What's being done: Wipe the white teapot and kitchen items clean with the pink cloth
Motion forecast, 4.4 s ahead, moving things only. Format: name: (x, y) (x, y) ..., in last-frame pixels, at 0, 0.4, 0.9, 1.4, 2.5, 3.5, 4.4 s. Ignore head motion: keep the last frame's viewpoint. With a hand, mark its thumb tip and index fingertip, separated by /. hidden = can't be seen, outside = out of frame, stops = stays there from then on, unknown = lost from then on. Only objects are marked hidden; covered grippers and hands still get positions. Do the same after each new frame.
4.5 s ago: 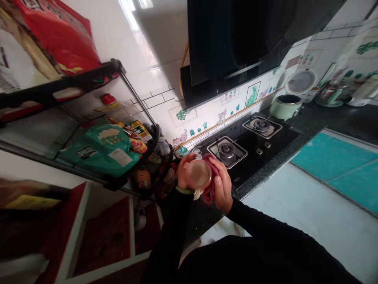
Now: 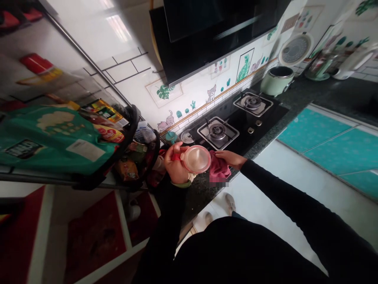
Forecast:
pink cloth: (219, 167) (205, 148) (209, 181) (188, 156) (190, 174) (193, 176) (179, 165)
clear jar with red handle: (196, 159) (194, 158) (192, 160) (181, 158) (179, 160) (181, 164) hidden
left hand: (177, 143)/(182, 144) (181, 142)/(184, 142) (184, 147)/(188, 148) (172, 144)/(177, 148) (173, 147)/(179, 150) (175, 151)/(180, 153) (172, 151)/(174, 153)
right hand: (212, 157)/(211, 156) (208, 166)/(202, 150) (194, 148)/(188, 144) (185, 175)/(181, 157) (186, 159)/(190, 158) (188, 151)/(190, 150) (181, 180)/(177, 159)

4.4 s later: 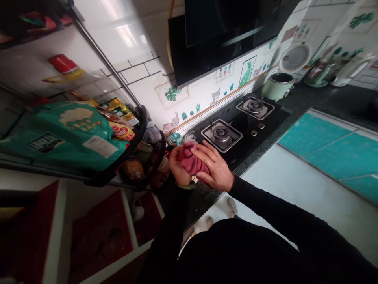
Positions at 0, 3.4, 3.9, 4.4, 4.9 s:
pink cloth: (193, 160) (211, 145) (219, 143) (216, 141) (212, 138)
clear jar with red handle: hidden hidden (201, 144) (217, 138) (205, 128)
right hand: (195, 175)/(190, 155) (209, 146)/(207, 132) (215, 147)/(217, 133) unknown

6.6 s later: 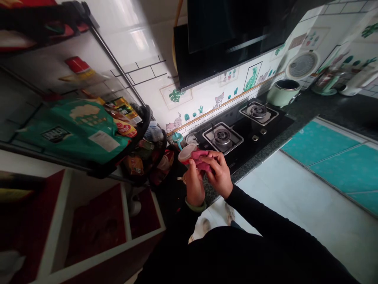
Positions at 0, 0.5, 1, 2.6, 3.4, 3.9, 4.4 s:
pink cloth: (201, 160) (219, 168) (214, 168) (194, 155) (193, 156) (193, 178) (192, 201)
clear jar with red handle: (188, 155) (186, 148) (192, 149) (193, 160) (191, 163) (188, 167) (156, 188)
left hand: (189, 159)/(202, 153) (204, 162)/(206, 159) (206, 169)/(210, 164) (202, 169)/(204, 176) (201, 168)/(202, 174) (183, 177)/(189, 184) (155, 199)/(164, 204)
right hand: (205, 167)/(198, 159) (219, 160)/(217, 155) (209, 163)/(210, 157) (200, 168)/(193, 158) (199, 158)/(192, 154) unknown

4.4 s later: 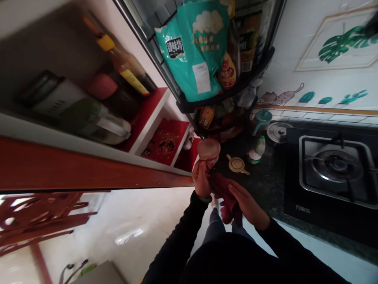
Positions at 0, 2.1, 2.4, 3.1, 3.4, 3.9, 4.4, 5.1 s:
pink cloth: (227, 198) (246, 216) (250, 205) (244, 218) (260, 203) (252, 188) (265, 188) (264, 199)
small white teapot: (237, 165) (237, 165) (260, 186) (266, 192) (263, 188) (260, 182) (259, 182) (262, 187)
left hand: (202, 161)/(204, 170) (241, 176)/(242, 176) (246, 180)/(250, 171) (255, 179)/(256, 179) (248, 180)/(251, 171) (249, 182)/(251, 170) (250, 186)/(253, 171) (250, 189)/(254, 173)
right hand: (227, 184)/(222, 181) (259, 210)/(253, 204) (254, 199)/(257, 197) (255, 216)/(253, 213) (264, 198)/(266, 194) (248, 189)/(254, 183) (264, 187)/(267, 181) (268, 194)/(269, 189)

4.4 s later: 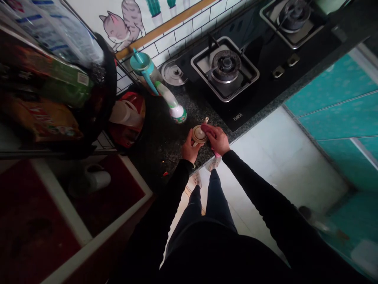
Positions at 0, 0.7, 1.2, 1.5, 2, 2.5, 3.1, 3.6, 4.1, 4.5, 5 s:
pink cloth: (210, 133) (217, 141) (212, 145) (210, 156) (213, 144) (212, 135) (211, 140) (212, 162) (211, 145) (212, 146) (214, 145)
right hand: (208, 133)/(206, 126) (216, 135)/(213, 130) (211, 147)/(212, 140) (212, 149)/(207, 144) (214, 136)/(211, 133) (213, 134)/(210, 130) (214, 137)/(212, 130) (222, 150)/(215, 144) (214, 142)/(214, 135) (216, 142)/(216, 133) (217, 136)/(212, 132)

